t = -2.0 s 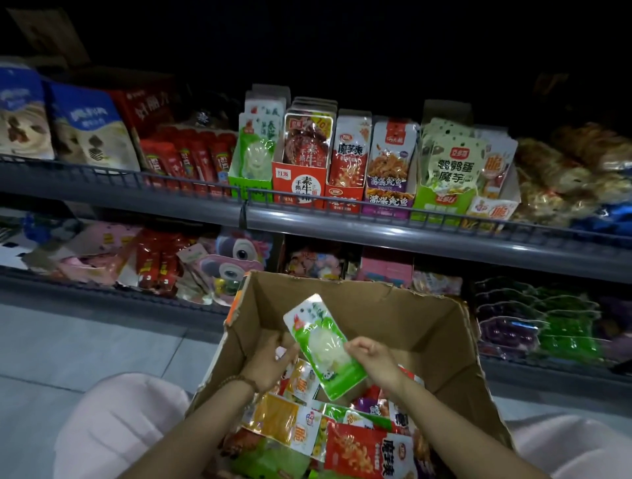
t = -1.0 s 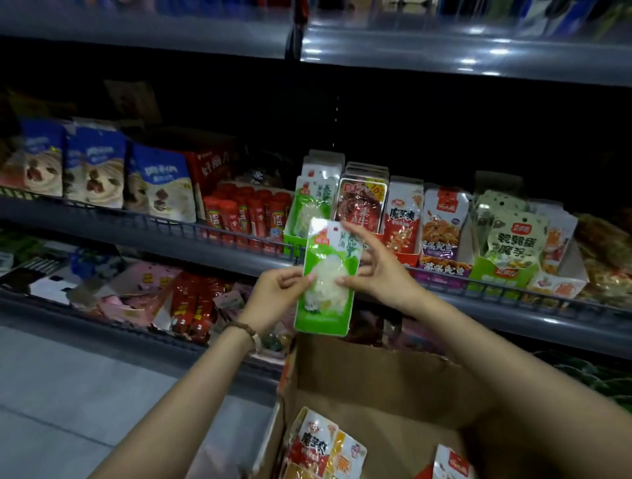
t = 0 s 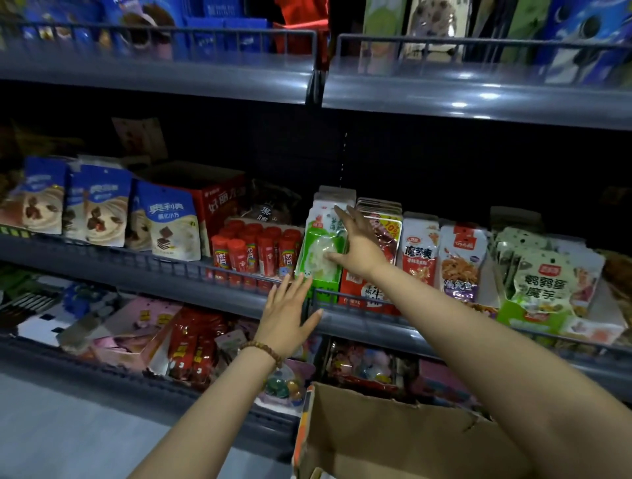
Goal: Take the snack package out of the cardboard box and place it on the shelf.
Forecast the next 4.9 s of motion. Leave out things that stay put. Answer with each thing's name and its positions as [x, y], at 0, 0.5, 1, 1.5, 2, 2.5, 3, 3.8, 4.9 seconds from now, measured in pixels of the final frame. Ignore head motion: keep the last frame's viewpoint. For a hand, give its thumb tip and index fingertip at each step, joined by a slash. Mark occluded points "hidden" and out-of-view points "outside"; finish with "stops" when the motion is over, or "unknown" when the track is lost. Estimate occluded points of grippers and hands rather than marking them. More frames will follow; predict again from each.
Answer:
orange and white snack packet: outside outside outside [453, 459] [543, 408] [631, 302] [579, 285] [586, 285] [586, 285]
left hand: [322, 305]/[310, 270] [343, 452]/[325, 396] [348, 461]/[326, 404] [447, 456]/[437, 415] [543, 392]/[554, 415] outside/[626, 312] [602, 340]/[590, 299] [517, 445]/[492, 380] outside
right hand: [324, 253]/[336, 206] [373, 445]/[366, 413] outside [467, 405]/[460, 412] [554, 360]/[541, 327] outside [588, 271]/[578, 241] [581, 376]/[557, 337] outside

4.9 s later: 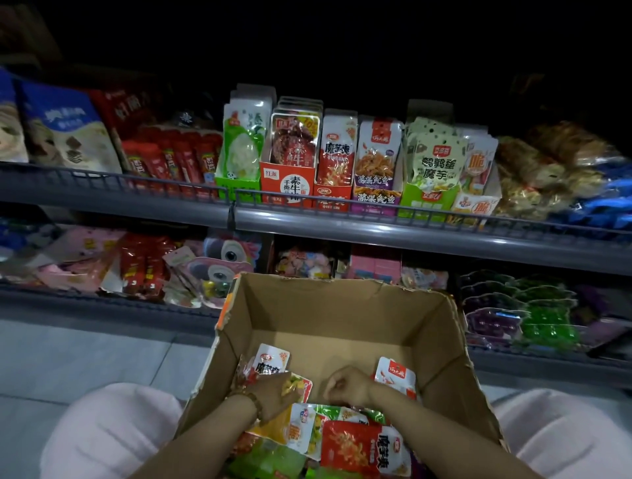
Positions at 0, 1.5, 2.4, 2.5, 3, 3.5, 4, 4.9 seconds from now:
green and white bamboo shoot packet: [343, 414] [285, 207] [238, 154] [237, 157] [241, 151] stops
red and white konjac snack packet: [266, 367] [266, 367] [266, 367] [266, 367] [266, 367] [265, 370] [286, 332] [352, 136]
left hand: [303, 386]/[288, 370] [273, 206]/[284, 195] [236, 192]/[236, 167] [239, 192]/[236, 168] [246, 281]/[235, 250] [249, 328]/[234, 291] [260, 315]/[224, 269] [323, 170]/[317, 148]
right hand: [336, 399]/[335, 400] [292, 192]/[298, 158] [245, 147]/[238, 99] [242, 151]/[235, 106] [260, 222]/[258, 176] [274, 360]/[282, 351] [293, 300]/[294, 304] [363, 128]/[374, 89]

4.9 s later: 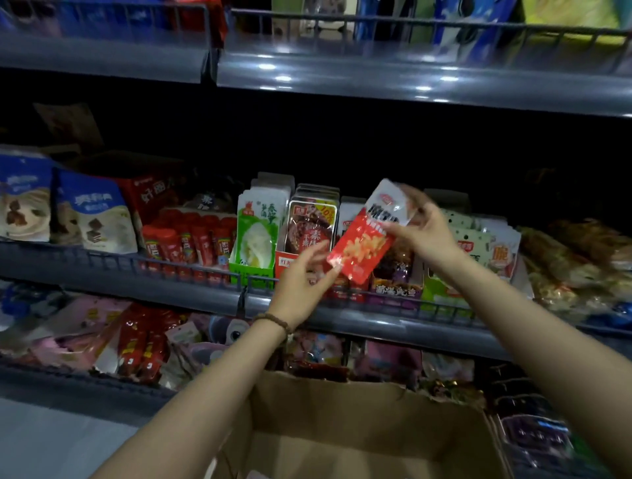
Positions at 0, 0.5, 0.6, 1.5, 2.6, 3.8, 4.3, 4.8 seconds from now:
red and white konjac snack packet: [371, 232] [352, 248] stops
white and yellow snack packet: hidden hidden hidden outside [426, 398] [494, 270] [505, 266] [505, 266]
left hand: [341, 267]/[335, 243] [339, 276]/[327, 249] [338, 276]/[327, 249] outside/[279, 460] [412, 377]/[413, 379] [498, 318]/[497, 273] [393, 448]/[379, 397] outside
right hand: [383, 227]/[393, 190] [352, 247]/[350, 214] [350, 250]/[351, 215] outside [448, 390]/[450, 349] [503, 257]/[500, 234] [453, 395]/[443, 369] outside

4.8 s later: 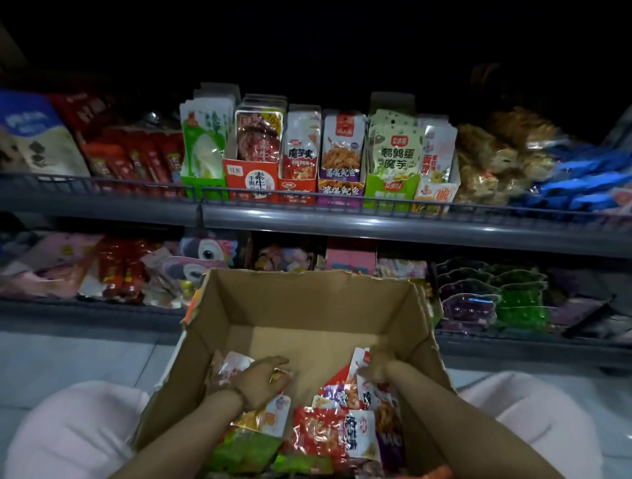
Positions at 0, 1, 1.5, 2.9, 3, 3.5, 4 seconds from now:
purple and white snack packet: [367, 373] [323, 245] [349, 135] [344, 150] stops
red and white konjac snack packet: hidden hidden hidden [342, 387] [341, 398] [329, 381] [306, 301]
left hand: [289, 374]/[287, 357] [318, 253]/[321, 249] [336, 153]/[332, 140] [288, 338]/[290, 327] [293, 351]/[287, 342] [292, 353]/[293, 346] [303, 299]/[307, 299]
right hand: [357, 363]/[361, 365] [327, 224]/[323, 206] [352, 111]/[352, 94] [327, 366]/[323, 359] [322, 389]/[321, 389] [327, 358]/[329, 360] [324, 263]/[318, 252]

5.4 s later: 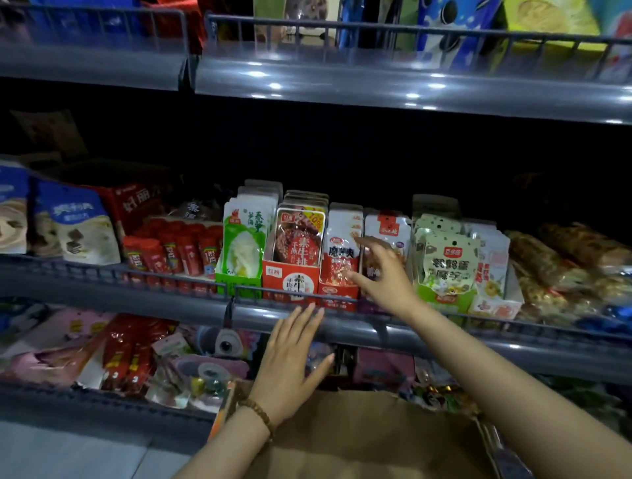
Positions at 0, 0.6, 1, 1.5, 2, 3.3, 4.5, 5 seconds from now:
red and white konjac snack packet: hidden outside outside outside [349, 387] [343, 260] stops
red and white konjac snack packet: hidden hidden hidden outside outside hidden outside [340, 448]
left hand: [333, 352]/[321, 304] outside/[320, 467] outside outside [339, 370]/[340, 376] [338, 379]/[325, 331] outside [340, 438]/[345, 438]
right hand: [345, 272]/[354, 238] outside outside [356, 451]/[360, 459] [349, 367]/[341, 322] [347, 283]/[350, 248] outside [348, 412]/[348, 370]

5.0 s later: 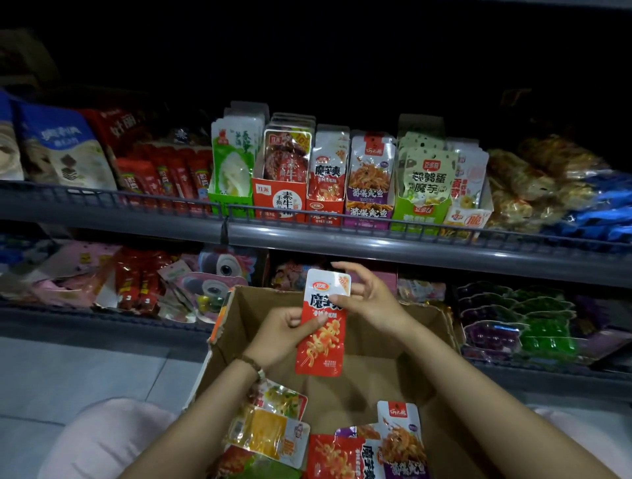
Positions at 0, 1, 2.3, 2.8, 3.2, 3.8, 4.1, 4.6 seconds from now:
red and white konjac snack packet: [323, 322] [326, 176] [327, 172] [327, 172] [327, 172] [327, 172] hidden hidden
red and white konjac snack packet: [344, 458] [344, 458] [344, 458] [335, 431] [321, 300] [335, 175] [332, 157] [327, 166]
left hand: [324, 319]/[328, 320] [317, 224]/[306, 191] [316, 420]/[314, 403] [323, 414]/[321, 413] [300, 308]/[301, 304] [304, 200]/[306, 192] [314, 209]/[295, 175] [314, 253]/[302, 220]
right hand: [331, 299]/[331, 269] [326, 178]/[330, 143] [357, 454]/[356, 435] [335, 404]/[335, 403] [332, 317]/[358, 266] [340, 191]/[351, 142] [339, 163]/[341, 124] [337, 211]/[335, 183]

